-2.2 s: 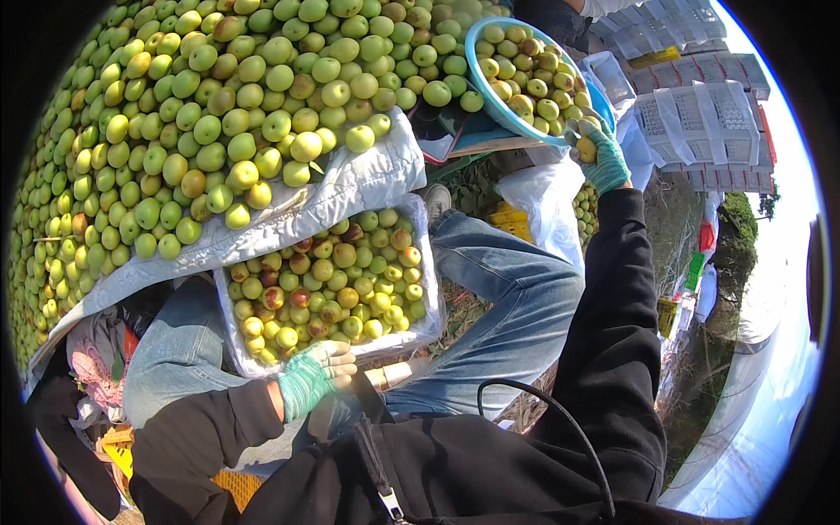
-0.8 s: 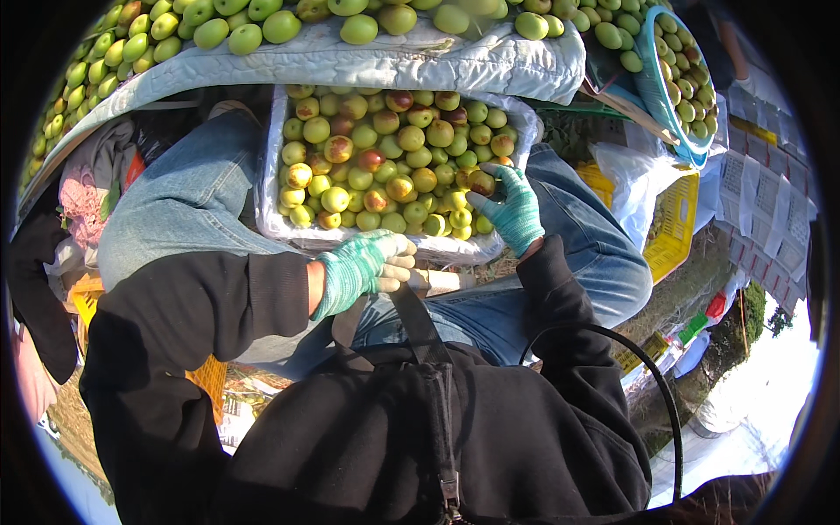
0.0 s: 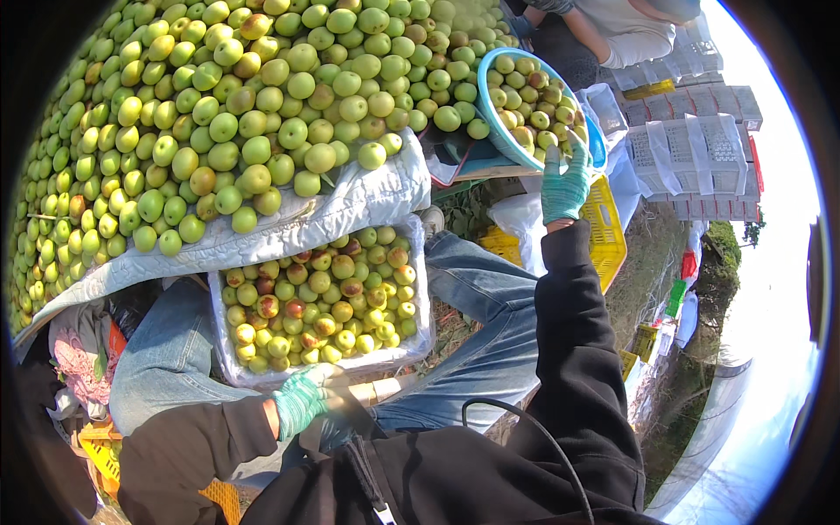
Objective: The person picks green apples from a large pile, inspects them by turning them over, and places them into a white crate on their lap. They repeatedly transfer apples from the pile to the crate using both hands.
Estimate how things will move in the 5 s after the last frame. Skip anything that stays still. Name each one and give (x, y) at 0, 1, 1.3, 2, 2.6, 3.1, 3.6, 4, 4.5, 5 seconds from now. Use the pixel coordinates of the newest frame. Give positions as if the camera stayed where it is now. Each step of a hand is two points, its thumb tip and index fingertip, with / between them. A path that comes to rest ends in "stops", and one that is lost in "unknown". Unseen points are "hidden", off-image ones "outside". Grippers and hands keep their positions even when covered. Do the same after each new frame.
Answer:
red-blushed green apple: hidden (551, 105) (569, 112) (429, 326) (421, 289) (413, 267) (404, 228) stops
left hand: (333, 377)/(344, 374) (325, 363)/(337, 369) (323, 360)/(335, 368) (332, 364)/(343, 361) (330, 359)/(344, 364) (332, 362)/(346, 366) (333, 363)/(345, 367) (332, 363)/(345, 367) (330, 362)/(345, 369) (320, 359)/(333, 363)
right hand: (549, 150)/(566, 136) (538, 108)/(549, 94) (549, 103)/(556, 105) (415, 295)/(406, 302) (400, 294)/(402, 267) (408, 274)/(408, 253) (413, 239)/(408, 219) (396, 254)/(383, 242) (414, 342)/(411, 326) (459, 240)/(464, 229)

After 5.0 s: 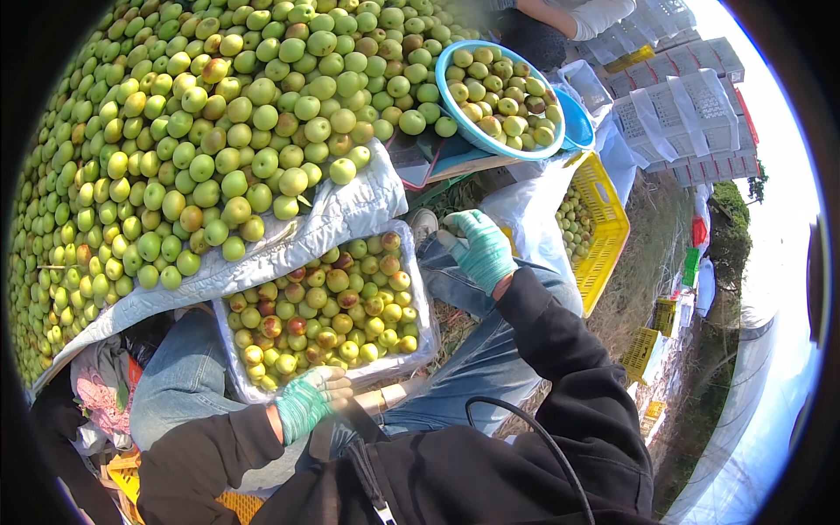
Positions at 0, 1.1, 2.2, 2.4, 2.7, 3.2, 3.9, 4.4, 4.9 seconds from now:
yellow-green apple: hidden hidden hidden hidden hidden hidden hidden (295, 361) (315, 391)
brown-tinged yellow apple: hidden hidden hidden hidden hidden hidden hidden (302, 333) (316, 364)
red-blushed green apple: hidden hidden hidden hidden hidden hidden hidden (342, 312) (413, 322)
brownish green apple: hidden hidden hidden hidden hidden hidden (454, 123) (375, 350) (442, 332)
left hand: (325, 372)/(339, 374) (327, 361)/(340, 368) (328, 362)/(340, 368) (329, 363)/(342, 370) (327, 364)/(340, 370) (328, 356)/(338, 363) (348, 327)/(353, 331) (288, 314)/(315, 304) (304, 339)/(323, 354)
right hand: (445, 240)/(449, 228) (473, 101)/(466, 89) (471, 123)/(461, 103) (489, 111)/(477, 92) (460, 114)/(441, 100) (454, 114)/(442, 93) (459, 144)/(458, 106) (354, 332)/(326, 290) (410, 321)/(414, 319)

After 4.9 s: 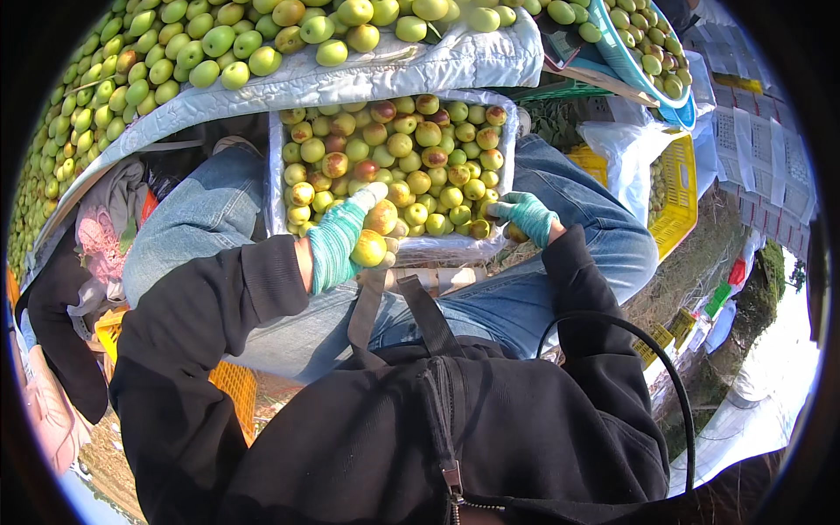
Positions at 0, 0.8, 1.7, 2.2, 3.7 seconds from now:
yellow-green apple: (369, 248) (373, 253) (384, 256) (387, 238) hidden
brown-tinged yellow apple: (381, 217) (384, 219) (415, 223) (486, 172) hidden
brownish green apple: (516, 231) (488, 149) hidden hidden hidden
left hand: (378, 183)/(391, 207) (372, 185)/(393, 211) (407, 206)/(420, 221) (376, 190)/(408, 219) (386, 196)/(402, 213)
right hand: (488, 207)/(488, 208) (480, 164)/(490, 138) (411, 249)/(417, 200) (495, 185)/(485, 153) (680, 87)/(679, 87)

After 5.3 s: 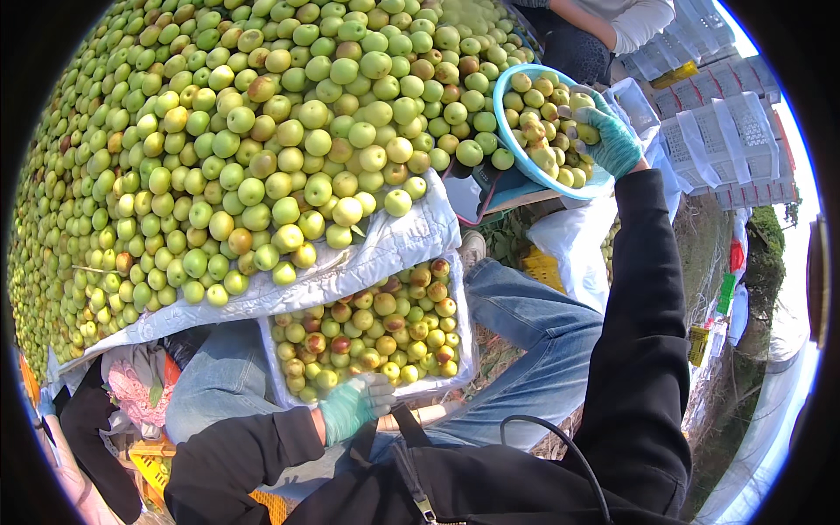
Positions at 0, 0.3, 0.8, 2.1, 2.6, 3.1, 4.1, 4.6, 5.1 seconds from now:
pale green apple: hidden hidden hidden (368, 207) (423, 271) hidden hidden hidden hidden
green apple: hidden hidden hidden (368, 413) (350, 407) (357, 408) (361, 397) (362, 395) (403, 387)
yellow-green apple: hidden hidden hidden (373, 390) (350, 380) (357, 382) (442, 300) (442, 306) hidden
yellow-green apple: hidden hidden hidden (385, 408) (370, 398) (399, 391) hidden hidden hidden
left hand: (370, 375)/(384, 380) (372, 374)/(387, 379) (371, 372)/(384, 375) (361, 371)/(386, 383) (334, 360)/(370, 372) (341, 366)/(374, 369) (342, 363)/(373, 376) (341, 363)/(374, 374) (360, 375)/(385, 383)
right hand: (575, 108)/(570, 90) (454, 86)/(461, 56) (454, 65)/(479, 42) (374, 248)/(369, 196) (423, 295)/(417, 270) (386, 405)/(379, 373) (430, 309)/(439, 288) (433, 309)/(439, 295) (394, 407)/(389, 373)

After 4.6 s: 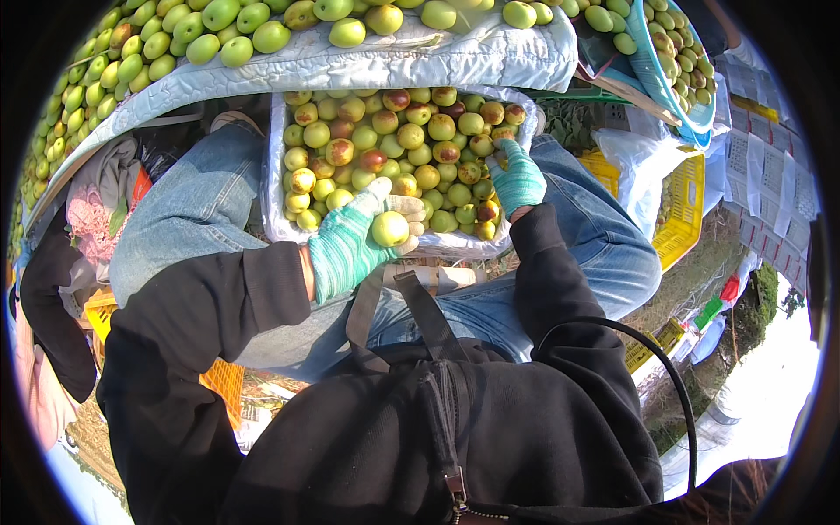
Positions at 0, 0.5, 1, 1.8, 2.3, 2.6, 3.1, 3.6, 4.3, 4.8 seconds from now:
green apple: (388, 228) (442, 232) (673, 237) hidden hidden hidden hidden hidden hidden hidden
left hand: (373, 178)/(412, 204) (394, 200)/(418, 222) (380, 188)/(403, 211) (317, 57)/(364, 65) (329, 63)/(371, 73) (337, 76)/(377, 87) (347, 94)/(381, 112) (355, 98)/(390, 112) (356, 106)/(388, 117) (358, 127)/(390, 138)
right hand: (489, 159)/(499, 146) (423, 254)/(429, 209) (685, 231)/(682, 217) (477, 223)/(492, 199) (460, 243)/(464, 221) (460, 234)/(472, 218) (696, 132)/(702, 126) (695, 78)/(691, 75) (705, 82)/(696, 81) (658, 63)/(665, 66)

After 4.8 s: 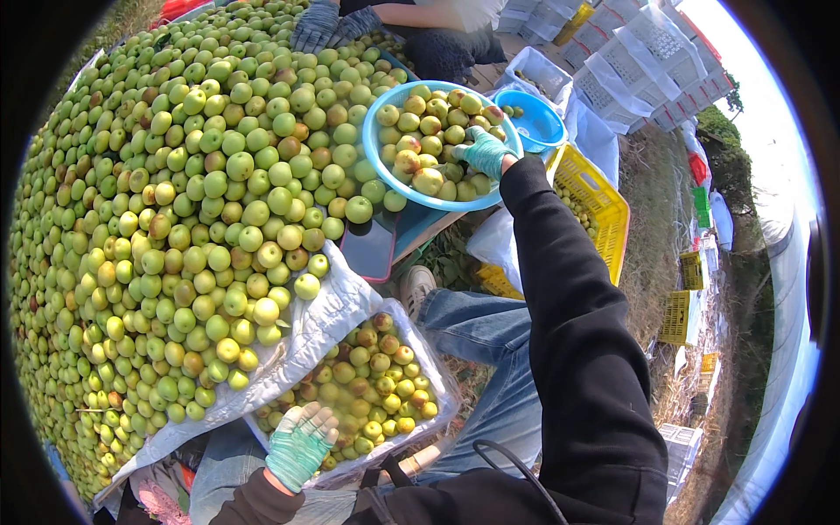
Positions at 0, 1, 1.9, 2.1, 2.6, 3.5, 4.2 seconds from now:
red and green apple: hidden (456, 253) (404, 394) hidden hidden hidden hidden
red-blushed green apple: hidden (484, 258) (424, 395) (413, 357) hidden hidden hidden
left hand: (291, 412)/(313, 408) (288, 406)/(309, 401) (221, 415)/(211, 390) (223, 417)/(220, 398) (218, 418)/(213, 399) (184, 421)/(171, 405) (186, 416)/(180, 400)
right hand: (446, 152)/(458, 139) (450, 280)/(447, 248) (405, 408)/(401, 384) (407, 372)/(413, 347) (356, 407)/(353, 380) (333, 444)/(315, 422) (371, 402)/(366, 393)

